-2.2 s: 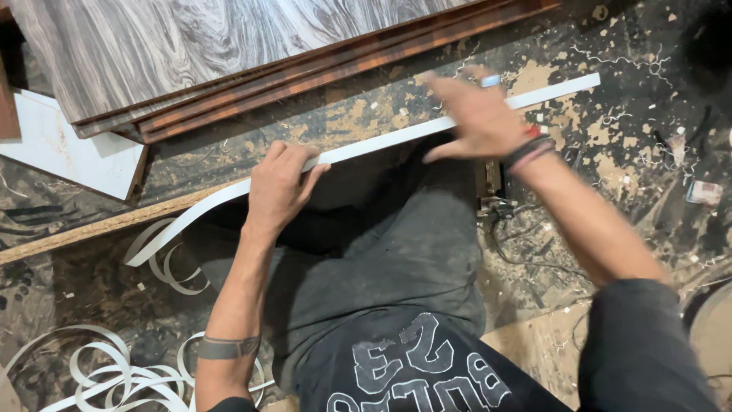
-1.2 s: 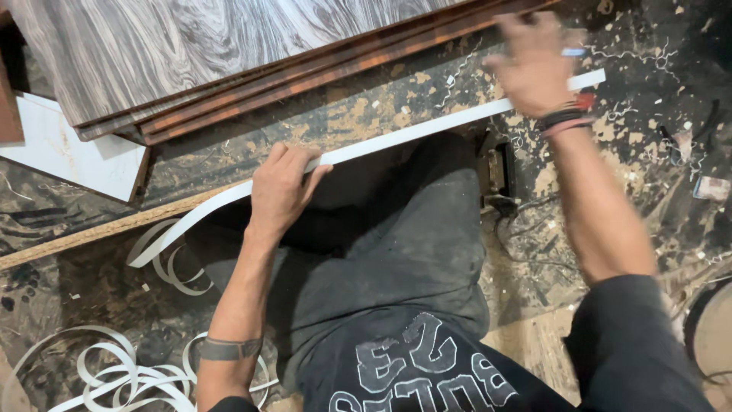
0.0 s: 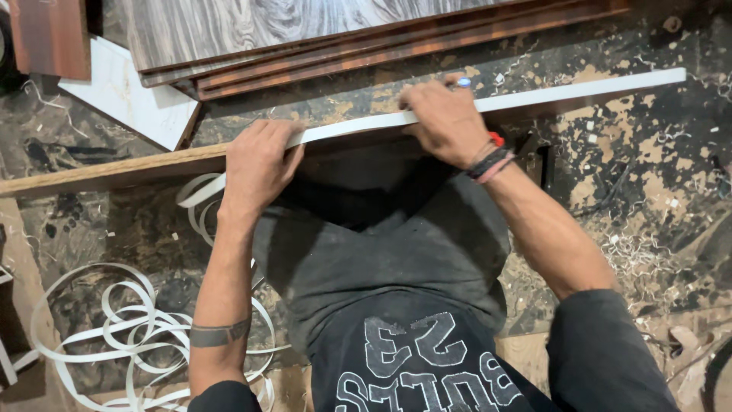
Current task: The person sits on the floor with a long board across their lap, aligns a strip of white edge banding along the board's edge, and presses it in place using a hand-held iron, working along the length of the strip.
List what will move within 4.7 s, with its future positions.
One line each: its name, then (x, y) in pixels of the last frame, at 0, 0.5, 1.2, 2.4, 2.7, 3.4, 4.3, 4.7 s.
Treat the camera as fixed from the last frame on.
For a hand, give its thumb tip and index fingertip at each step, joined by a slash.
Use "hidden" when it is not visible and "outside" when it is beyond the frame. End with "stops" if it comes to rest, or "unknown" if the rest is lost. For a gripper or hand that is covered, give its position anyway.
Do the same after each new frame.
metal clothes iron with black handle: (535, 169) (535, 169) (535, 169) (522, 173) (528, 179) (661, 88) (489, 111) (629, 91)
long dark brown laminated board: (334, 149) (409, 137) (362, 145) (464, 138) (472, 131) (472, 126) (430, 138) (437, 135)
white edge banding strip: (337, 128) (364, 133) (300, 139) (395, 129) (396, 126) (395, 126) (343, 133) (436, 117)
left hand: (301, 146)/(298, 129) (259, 161)/(253, 148) (154, 159)/(149, 152) (482, 122)/(481, 113) (484, 119)/(484, 109) (487, 117)/(488, 107) (426, 126)/(425, 121) (425, 127)/(423, 122)
right hand: (413, 125)/(406, 105) (594, 90)/(594, 89) (544, 107)/(548, 93) (538, 149)/(543, 160) (533, 154)/(537, 151) (697, 49)/(711, 47) (486, 73)/(508, 67) (655, 44)/(659, 52)

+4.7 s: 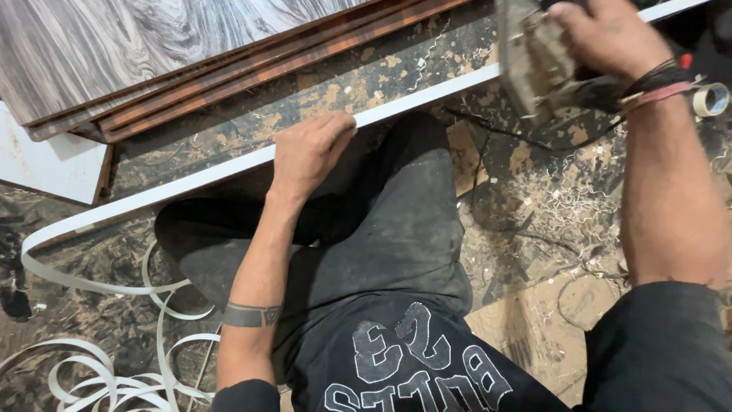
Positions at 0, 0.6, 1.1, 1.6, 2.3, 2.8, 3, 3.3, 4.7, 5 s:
metal clothes iron with black handle: (540, 59) (473, 77) (340, 128) (523, 60) (376, 117) (357, 122) (477, 74) (562, 56) (408, 93) (466, 77)
long dark brown laminated board: (366, 137) (367, 133) (309, 157) (345, 141) (328, 153) (316, 158) (346, 141) (348, 139) (324, 151) (328, 151)
white edge banding strip: (360, 119) (361, 117) (299, 137) (321, 130) (309, 138) (302, 140) (318, 132) (325, 130) (286, 143) (283, 135)
left hand: (352, 131)/(349, 127) (349, 130)/(346, 127) (294, 149)/(289, 144) (292, 149)/(288, 145) (288, 155)/(283, 152) (267, 161)/(258, 155) (267, 160)/(257, 155) (266, 160)/(257, 156) (247, 169)/(233, 157) (271, 148)/(255, 131)
right hand: (552, 11)/(558, 17) (478, 34)/(489, 18) (316, 94)/(333, 67) (535, 1)/(540, 17) (365, 82)/(387, 61) (347, 87)/(364, 65) (484, 27)/(491, 21) outside/(588, 23) (399, 57)/(419, 37) (464, 37)/(472, 37)

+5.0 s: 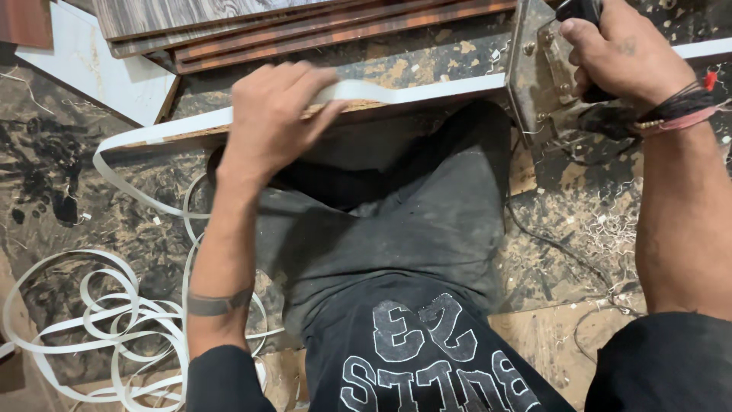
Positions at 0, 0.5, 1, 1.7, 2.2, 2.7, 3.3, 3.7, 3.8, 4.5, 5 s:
metal clothes iron with black handle: (555, 71) (551, 77) (428, 98) (445, 89) (639, 69) (465, 92) (382, 110) (561, 76) (638, 78) (415, 91) (402, 91)
long dark brown laminated board: (400, 117) (404, 120) (382, 123) (395, 120) (413, 115) (403, 118) (357, 129) (407, 115) (408, 117) (379, 122) (370, 124)
white edge banding strip: (360, 90) (372, 106) (359, 106) (372, 102) (392, 99) (381, 102) (342, 108) (386, 102) (388, 102) (363, 104) (354, 105)
left hand: (344, 102)/(334, 81) (312, 119)/(311, 100) (308, 122)/(303, 106) (305, 120)/(299, 103) stops
right hand: (564, 28)/(571, 30) (565, 34)/(575, 57) (423, 57)/(445, 39) (439, 46)/(454, 20) (680, 10)/(676, 43) (469, 56)/(491, 39) (374, 79)/(398, 47) (581, 31)/(600, 24) (687, 18)/(684, 32) (414, 53)/(437, 20) (399, 53)/(422, 25)

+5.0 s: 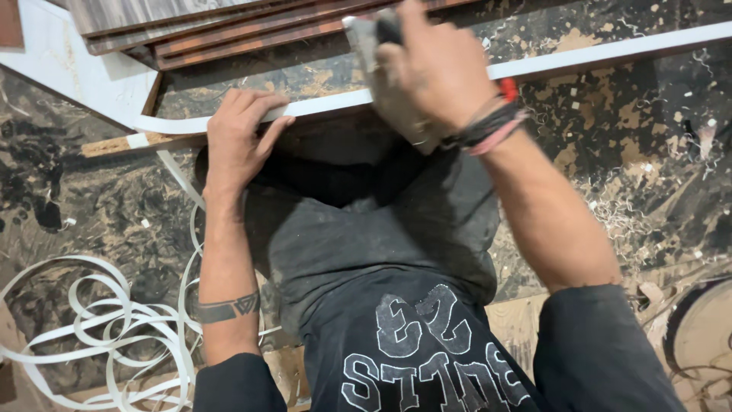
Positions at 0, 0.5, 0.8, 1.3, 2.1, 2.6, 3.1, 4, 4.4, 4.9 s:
metal clothes iron with black handle: (391, 86) (635, 102) (591, 184) (529, 142) (524, 141) stops
long dark brown laminated board: (360, 119) (412, 109) (410, 109) (409, 111) (399, 115) (378, 122) (400, 113) (421, 107) (411, 109) (416, 111)
white edge banding strip: (343, 101) (395, 91) (394, 93) (392, 97) (384, 99) (326, 108) (378, 99) (397, 96) stops
left hand: (291, 119)/(283, 101) (284, 122)/(274, 108) (272, 128)/(266, 113) (264, 133)/(257, 118) (283, 128)/(277, 111) stops
right hand: (387, 47)/(410, 17) (680, 74)/(682, 76) (594, 160)/(608, 162) (518, 119)/(527, 121) (423, 70)/(431, 4) (327, 67)/(329, 42) unknown

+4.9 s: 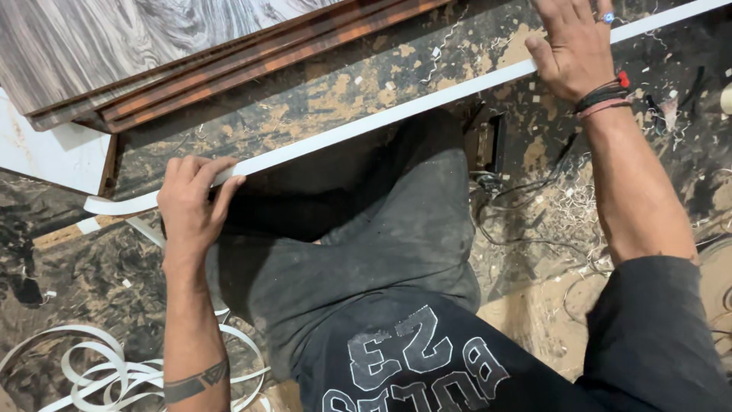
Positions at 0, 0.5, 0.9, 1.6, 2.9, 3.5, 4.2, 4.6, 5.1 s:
metal clothes iron with black handle: (487, 144) (487, 144) (487, 144) (487, 144) (487, 144) (483, 142) (557, 161) (522, 77) (388, 109)
long dark brown laminated board: (372, 140) (359, 139) (352, 144) (372, 125) (448, 100) (485, 95) (487, 95) (461, 98) (515, 73)
white edge banding strip: (349, 130) (332, 131) (321, 138) (254, 156) (357, 121) (397, 116) (400, 115) (393, 114) (334, 125)
left hand: (244, 179)/(233, 161) (240, 173)/(230, 158) (246, 173)/(233, 158) (245, 171)/(228, 151) (315, 148)/(304, 123) (344, 144)/(343, 132) (341, 146)/(341, 138) (341, 140)/(340, 134) (317, 144)/(313, 137)
right hand: (529, 47)/outside (238, 191)/(209, 133) (547, 24)/outside (244, 164)/(222, 113) (467, 97)/(483, 69) (489, 116)/(489, 111) (586, 132)/(582, 131) (538, 19)/(547, 26) (373, 58)/(399, 50)

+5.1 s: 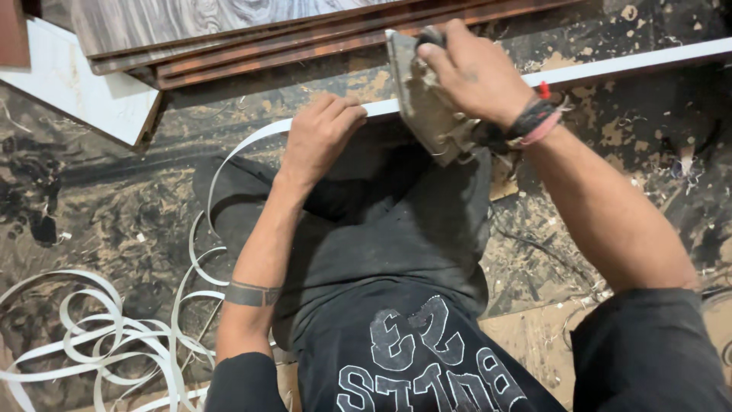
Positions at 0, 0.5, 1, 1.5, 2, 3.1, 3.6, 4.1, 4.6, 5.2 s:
metal clothes iron with black handle: (432, 101) (488, 81) (543, 71) (355, 100) (322, 101) (521, 69) (436, 82) (318, 108) stops
long dark brown laminated board: (549, 92) (444, 113) (486, 105) (512, 93) (520, 88) (457, 100) (390, 119) (411, 130) stops
white edge banding strip: (381, 108) (389, 106) (373, 106) (304, 116) (285, 115) (352, 102) (334, 109) (278, 116) (274, 111) (299, 112)
left hand: (361, 123)/(360, 115) (339, 125)/(334, 120) (307, 127)/(298, 125) (286, 129)/(274, 126) (286, 125)/(273, 108) (300, 112)/(291, 88) (281, 127)/(272, 112) (285, 124)/(271, 103) (277, 107)/(266, 107) (298, 109)/(295, 116)
right hand: (429, 49)/(452, 49) (497, 36)/(501, 47) (557, 15)/(551, 22) (330, 50)/(350, 71) (296, 47)/(309, 61) (535, 16)/(536, 28) (437, 36)/(441, 43) (293, 63)/(301, 67) (284, 58)/(292, 55) (295, 61)/(305, 62)

